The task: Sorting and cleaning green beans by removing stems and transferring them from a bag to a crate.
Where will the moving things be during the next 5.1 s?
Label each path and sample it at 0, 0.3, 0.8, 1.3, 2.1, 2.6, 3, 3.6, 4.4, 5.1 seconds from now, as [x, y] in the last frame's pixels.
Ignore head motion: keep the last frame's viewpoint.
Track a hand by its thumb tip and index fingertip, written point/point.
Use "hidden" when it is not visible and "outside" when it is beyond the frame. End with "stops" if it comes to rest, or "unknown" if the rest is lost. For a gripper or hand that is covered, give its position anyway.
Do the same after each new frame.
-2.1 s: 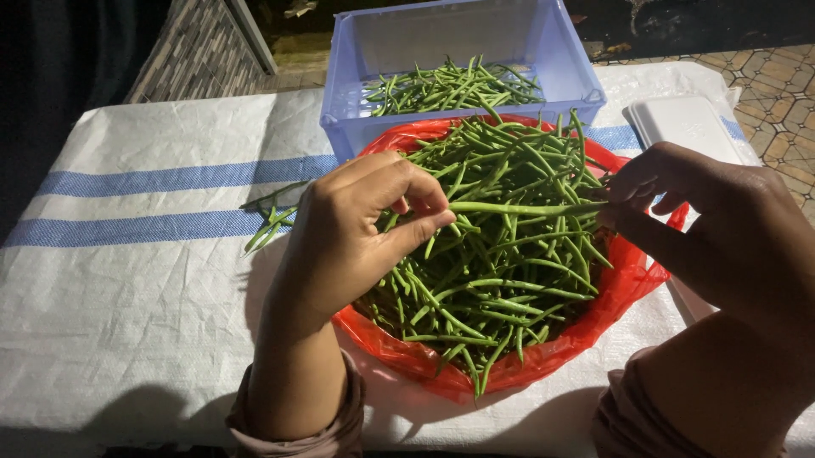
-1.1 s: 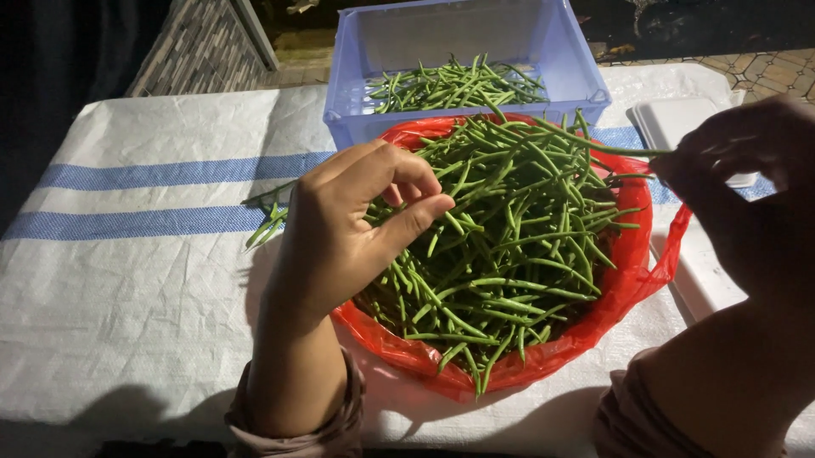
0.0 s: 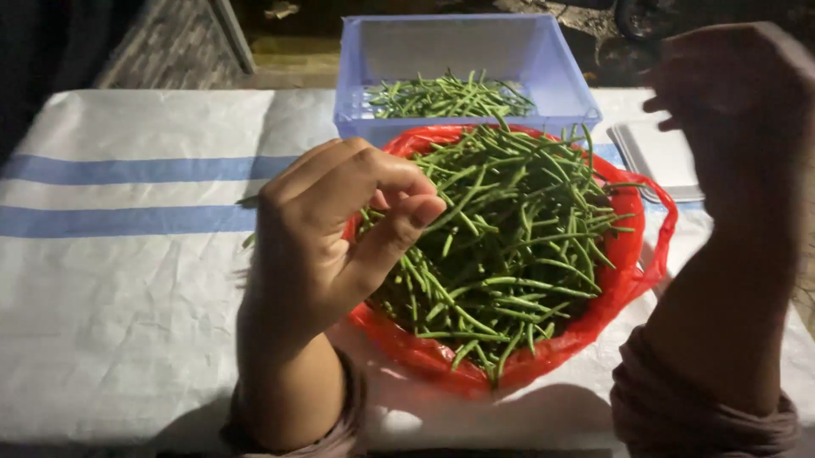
long green bean: hidden hidden hidden hidden [523, 200] [553, 200] [559, 180] [544, 209] [540, 196] [543, 206]
left hand: [436, 201]/[425, 207] [436, 212]/[424, 221] [434, 217]/[426, 224] [432, 226]/[423, 221] [494, 212]/[484, 153] [493, 202]/[481, 197] [501, 196]/[461, 209] [504, 207]/[472, 202] [504, 196]/[466, 211] [554, 231]/[537, 191]
right hand: [653, 95]/[661, 81] [664, 230]/[662, 232] [591, 306]/[593, 301] [586, 302]/[584, 293] [630, 207]/[613, 192] [639, 202]/[625, 178] [645, 194]/[622, 181] [622, 220]/[610, 188] [613, 224]/[601, 191] [599, 221]/[604, 205]

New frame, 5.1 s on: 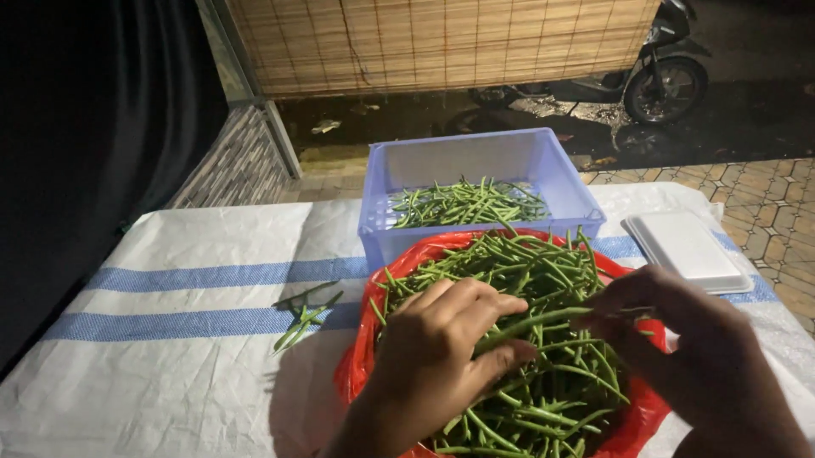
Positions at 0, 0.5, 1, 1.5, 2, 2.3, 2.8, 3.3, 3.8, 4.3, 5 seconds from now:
left hand: [537, 350]/[520, 309] [514, 336]/[504, 329] [494, 322]/[491, 313] [478, 317]/[472, 317] [332, 318]/[348, 328] [324, 321]/[331, 335] [383, 342]/[387, 351] [341, 390]/[346, 379] [324, 405]/[325, 386] [348, 411]/[355, 388] [388, 384]/[393, 367]
right hand: [594, 332]/[595, 316] [607, 337]/[599, 317] [606, 340]/[587, 318] [619, 332]/[599, 312] [603, 304]/[589, 297] [540, 185]/[547, 149] [663, 320]/[660, 323] [611, 438]/[607, 433] [598, 399]/[597, 392] [503, 389]/[487, 390] [550, 315]/[550, 319]

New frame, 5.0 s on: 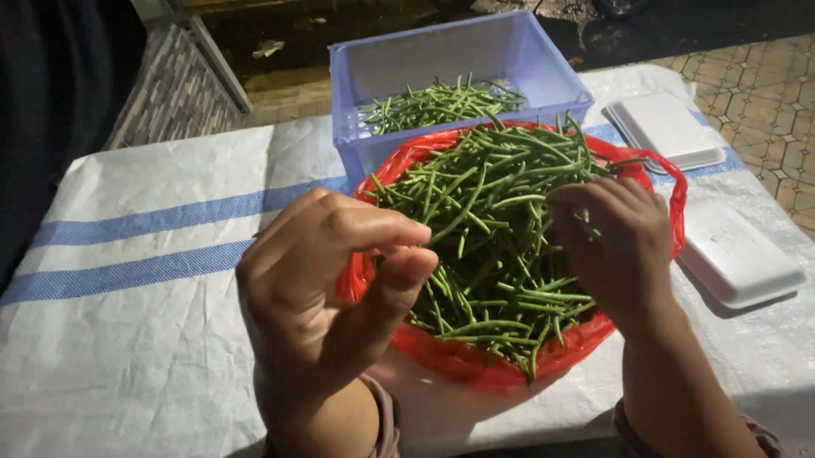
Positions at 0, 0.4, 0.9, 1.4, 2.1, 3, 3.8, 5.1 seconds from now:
small bunch of green beans: hidden hidden hidden hidden hidden [568, 202] [522, 153] hidden
left hand: [426, 257]/[421, 248] [434, 247]/[427, 238] [431, 252]/[425, 240] [425, 254]/[421, 246] [429, 250]/[424, 241] [426, 250]/[420, 240] [410, 243]/[406, 231] [489, 203]/[472, 207]
right hand: [552, 201]/[552, 205] [486, 266]/[480, 253] [525, 293]/[530, 283] [570, 267]/[567, 265] [573, 318]/[557, 296] [553, 236]/[558, 231] [505, 175]/[533, 115] [526, 218]/[500, 202]

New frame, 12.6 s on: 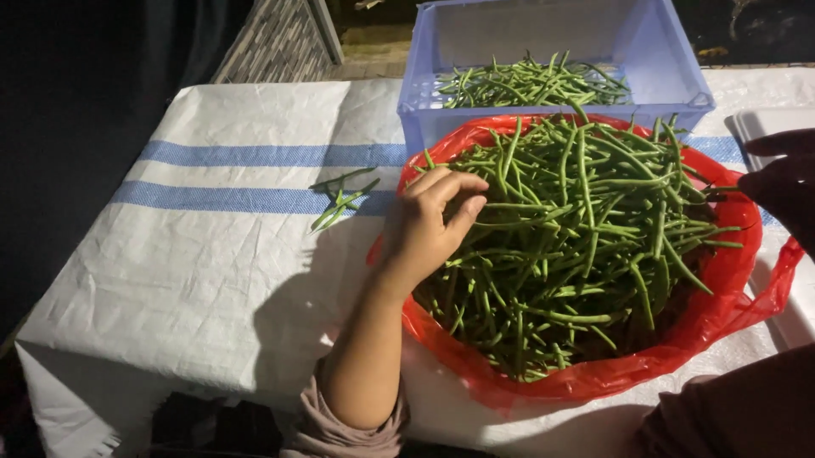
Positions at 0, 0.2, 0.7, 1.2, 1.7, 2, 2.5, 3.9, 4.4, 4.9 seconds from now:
long green bean: [532, 209] [532, 212] [564, 185] [554, 204] [563, 195] [560, 198] [556, 203] [549, 203] [538, 206] [537, 213]
left hand: [483, 202]/[485, 195] [482, 214]/[482, 204] [505, 217]/[500, 206] [506, 225]/[502, 202] [494, 221]/[495, 193] [492, 217]/[492, 197] [489, 214]/[489, 200] [495, 211]/[486, 206] [509, 232]/[513, 202] [504, 226]/[511, 213]

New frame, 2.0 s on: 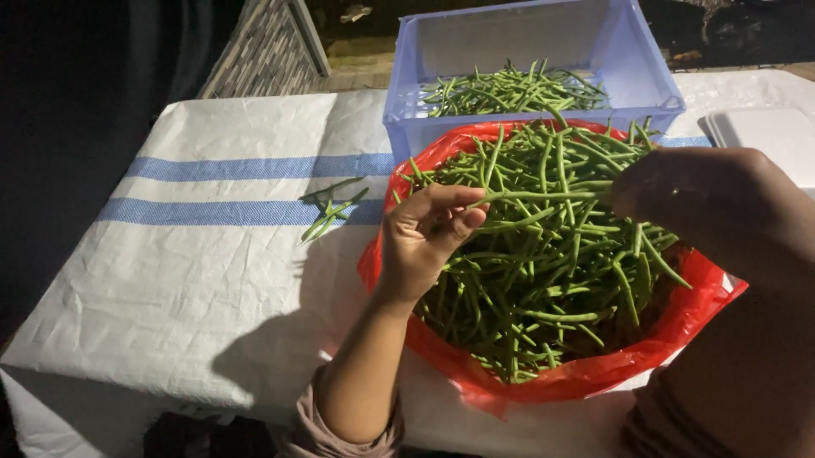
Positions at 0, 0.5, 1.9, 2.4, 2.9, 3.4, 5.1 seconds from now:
long green bean: [545, 196] [542, 201] [535, 201] [525, 205] [524, 211] [532, 209] hidden
left hand: [479, 217]/[479, 197] [477, 214]/[476, 200] [482, 211]/[473, 206] [497, 231]/[499, 202] [491, 225]/[498, 213] [488, 217]/[498, 210] [534, 126]/[512, 130]
right hand: [628, 202]/[612, 205] [629, 205]/[612, 212] [611, 221]/[587, 206] [613, 217]/[587, 208] [607, 222]/[585, 209] [605, 227]/[585, 212] unknown

